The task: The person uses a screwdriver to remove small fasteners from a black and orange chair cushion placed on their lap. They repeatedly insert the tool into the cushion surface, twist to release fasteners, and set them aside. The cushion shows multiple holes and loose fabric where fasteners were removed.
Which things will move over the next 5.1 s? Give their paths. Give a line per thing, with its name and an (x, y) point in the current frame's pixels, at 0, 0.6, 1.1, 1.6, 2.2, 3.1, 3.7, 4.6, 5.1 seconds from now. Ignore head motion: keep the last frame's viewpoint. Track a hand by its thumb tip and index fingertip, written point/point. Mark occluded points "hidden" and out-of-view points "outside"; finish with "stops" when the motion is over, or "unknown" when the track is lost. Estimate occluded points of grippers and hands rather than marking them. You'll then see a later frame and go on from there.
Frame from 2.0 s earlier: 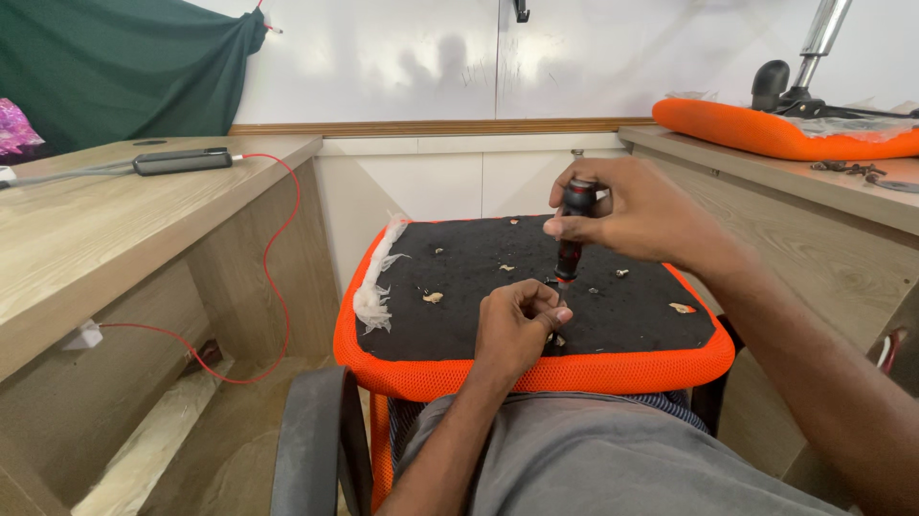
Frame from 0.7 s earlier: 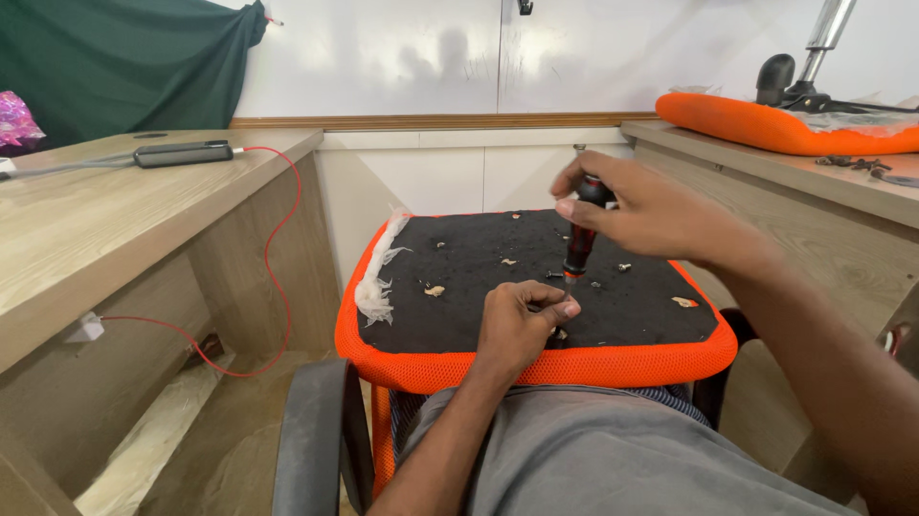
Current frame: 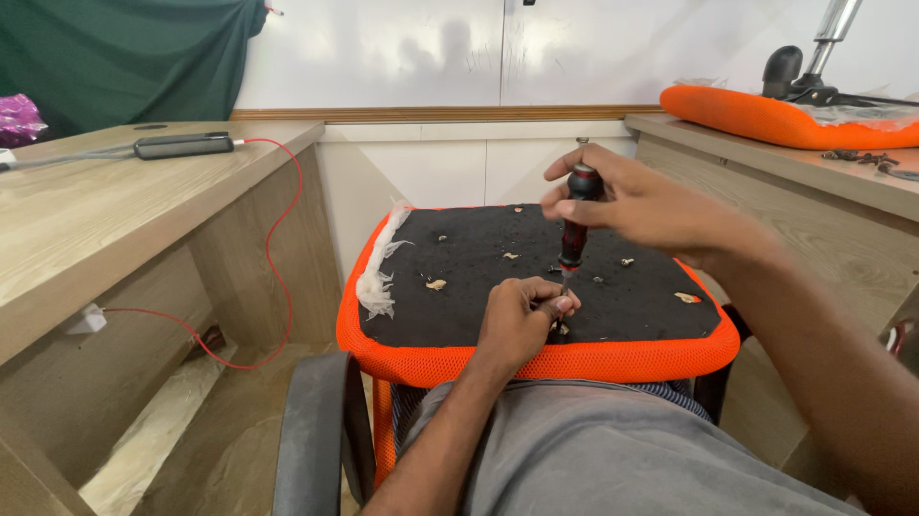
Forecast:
red and black screwdriver: (574, 232) (575, 232) (589, 231) (581, 230) (582, 230) (583, 236) (616, 220) (607, 252) (627, 249)
left hand: (567, 299)/(574, 301) (565, 298)/(576, 304) (573, 305)/(574, 297) (574, 307)/(562, 301) (568, 306)/(568, 299) (560, 309)/(571, 305) (498, 295)/(507, 276) (499, 312)/(503, 297) (497, 316)/(500, 303)
right hand: (557, 213)/(553, 187) (567, 211)/(556, 194) (579, 231)/(604, 215) (579, 241)/(565, 221) (568, 245)/(583, 230) (576, 246)/(575, 232) (616, 224)/(614, 210) (599, 245)/(602, 245) (611, 257)/(615, 241)

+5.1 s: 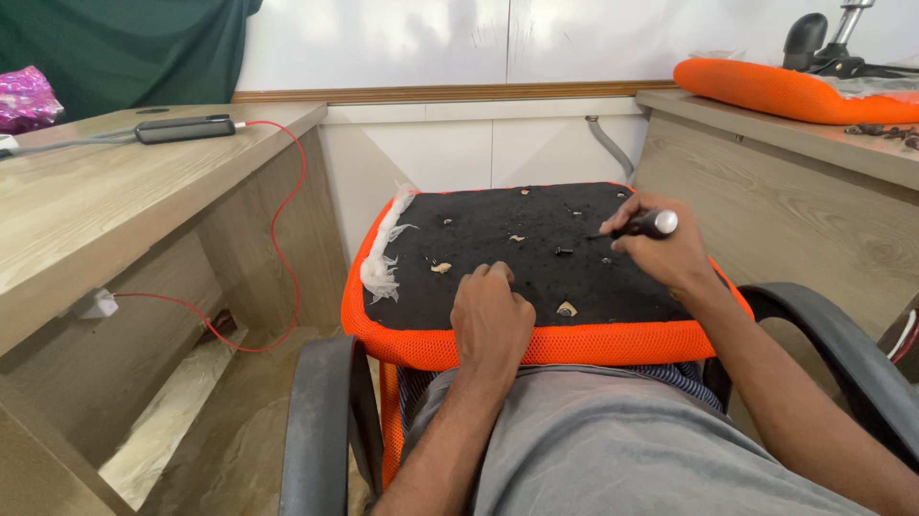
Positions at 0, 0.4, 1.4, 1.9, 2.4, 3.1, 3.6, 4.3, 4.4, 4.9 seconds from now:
red and black screwdriver: (639, 225) (697, 212) (681, 218) (632, 249) (676, 223) (699, 225) (680, 236) (650, 214) (653, 211) (681, 227)
small black screw: (563, 251) (563, 251) hidden hidden hidden (515, 261) (440, 249) (398, 275) stops
left hand: (504, 295)/(507, 283) (542, 276)/(536, 260) (555, 279)/(547, 267) (568, 288)/(552, 287) (547, 264)/(529, 271) (526, 259)/(521, 260) (448, 245)/(446, 246) (409, 279)/(389, 275) stops
right hand: (622, 234)/(626, 217) (668, 206)/(677, 202) (678, 210)/(674, 215) (623, 240)/(630, 247) (669, 210)/(667, 216) (704, 206)/(708, 218) (680, 225)/(682, 240) (652, 200)/(658, 215) (652, 195)/(660, 209) (688, 213)/(692, 226)

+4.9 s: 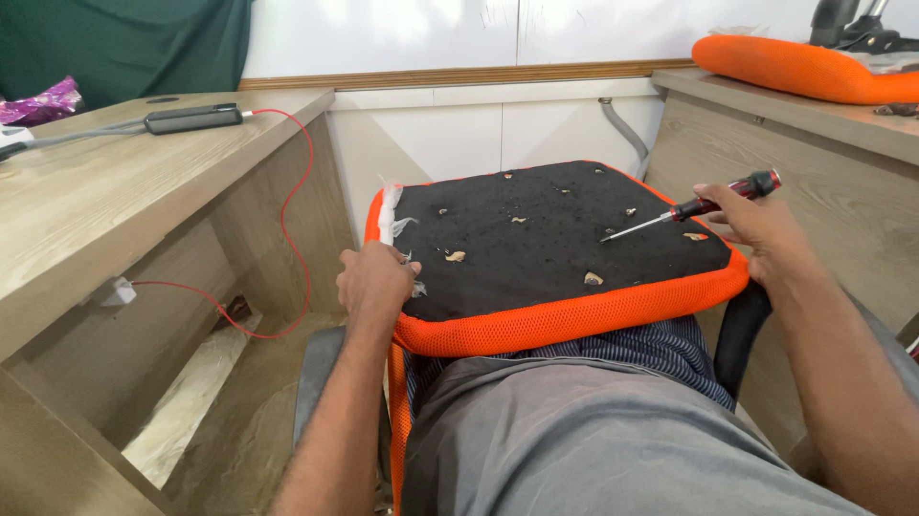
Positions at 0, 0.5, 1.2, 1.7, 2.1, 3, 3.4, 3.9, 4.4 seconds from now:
red and black screwdriver: (698, 206) (686, 189) (634, 201) (616, 214) (655, 208) (652, 176) (621, 172) (607, 170) (588, 162)
small black screw: (406, 261) (443, 253) (506, 240) (531, 244) (547, 247) stops
left hand: (417, 268)/(399, 258) (460, 274)/(429, 265) (516, 243)/(502, 246) (548, 238)/(545, 234) (552, 254)/(545, 238) (545, 258)/(546, 242) stops
right hand: (705, 192)/(709, 205) (701, 171)/(701, 196) (628, 194)/(630, 197) (616, 197)/(614, 213) (668, 174)/(660, 199) (644, 165)/(645, 170) (607, 168)/(620, 166) (589, 169)/(615, 166) (566, 151)/(590, 146)

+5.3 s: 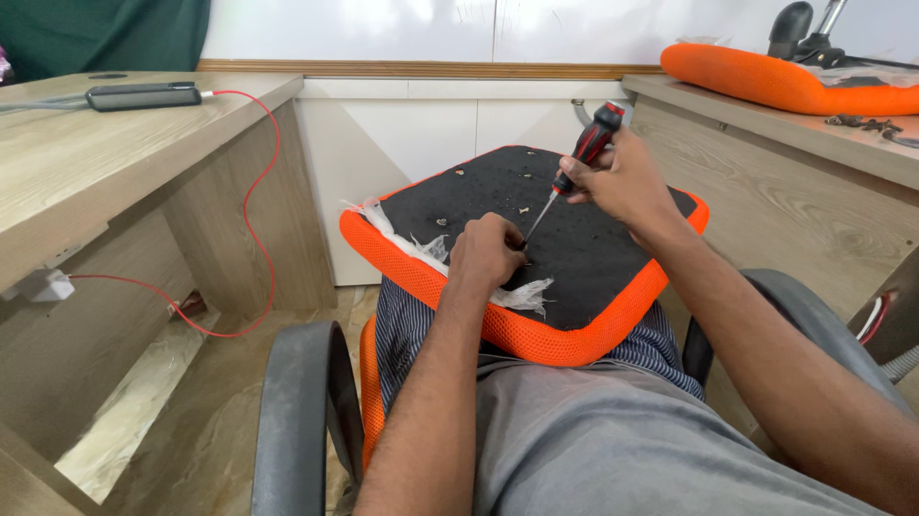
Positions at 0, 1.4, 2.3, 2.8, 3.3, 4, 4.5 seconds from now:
red and black screwdriver: (577, 162) (558, 160) (572, 159) (570, 160) (565, 161) stops
right hand: (565, 159)/(581, 151) (542, 169)/(549, 137) (546, 166)/(564, 159) (553, 173)/(565, 147) (547, 175)/(554, 146) (544, 175)/(557, 146) (544, 175)/(542, 148)

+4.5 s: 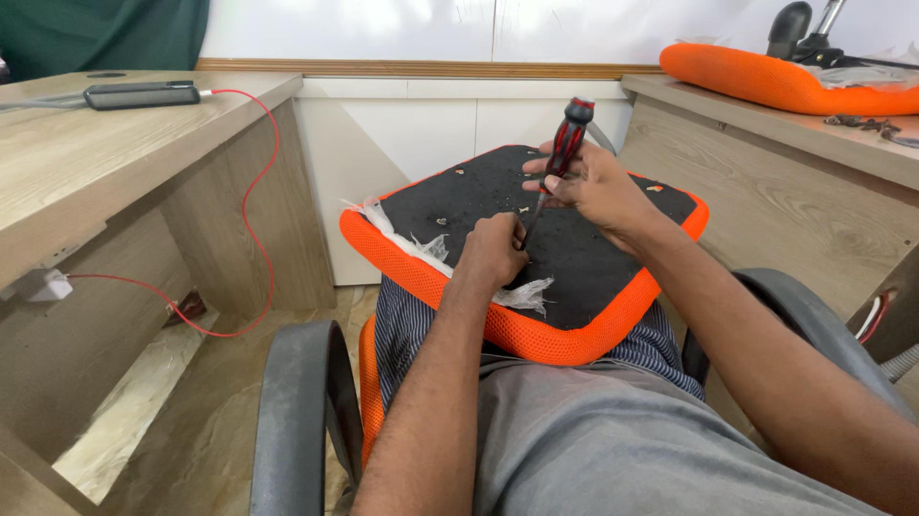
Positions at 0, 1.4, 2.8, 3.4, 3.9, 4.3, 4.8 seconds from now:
red and black screwdriver: (560, 159) (552, 162) (547, 158) (552, 163) (549, 167) (550, 165) (541, 167)
right hand: (543, 175)/(542, 149) (534, 187)/(533, 169) (538, 184)/(543, 176) (534, 187)/(541, 178) (526, 191)/(533, 184) (537, 182)/(535, 168) (523, 185)/(533, 180)

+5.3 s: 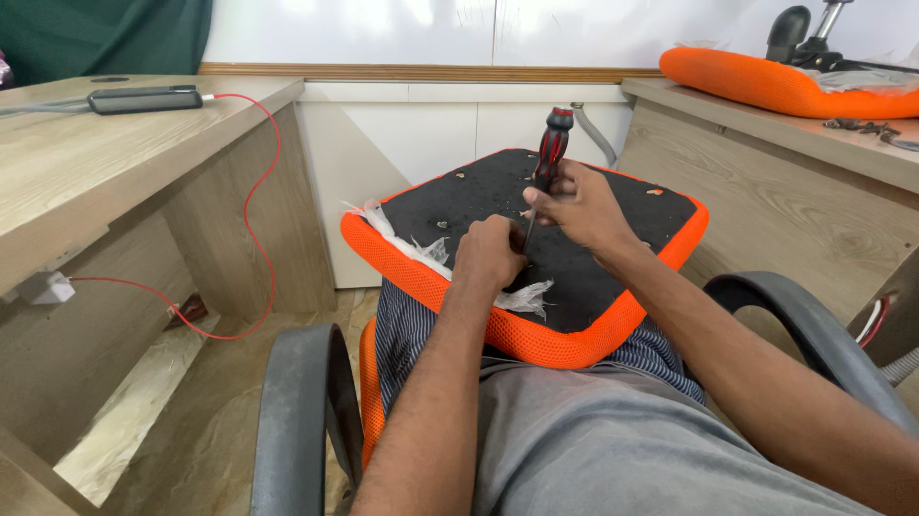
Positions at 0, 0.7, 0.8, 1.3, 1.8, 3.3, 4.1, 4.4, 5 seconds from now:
red and black screwdriver: (546, 168) (544, 173) (537, 171) (531, 169) (546, 170) (556, 168) (650, 214) (619, 234) (711, 187)
left hand: (524, 262)/(522, 246) (526, 244)/(531, 244) (524, 245)/(531, 245) (528, 243)/(520, 235) (525, 261)/(514, 240) (525, 264)/(516, 247) (510, 259)/(506, 255) (499, 268)/(496, 263) (475, 277)/(447, 254)
right hand: (532, 189)/(535, 183) (532, 189)/(524, 166) (530, 190)/(521, 171) (530, 192)/(523, 173) (533, 190)/(527, 175) (532, 193)/(539, 187) (610, 203)/(620, 201) (584, 229)/(591, 218) (684, 193)/(697, 200)

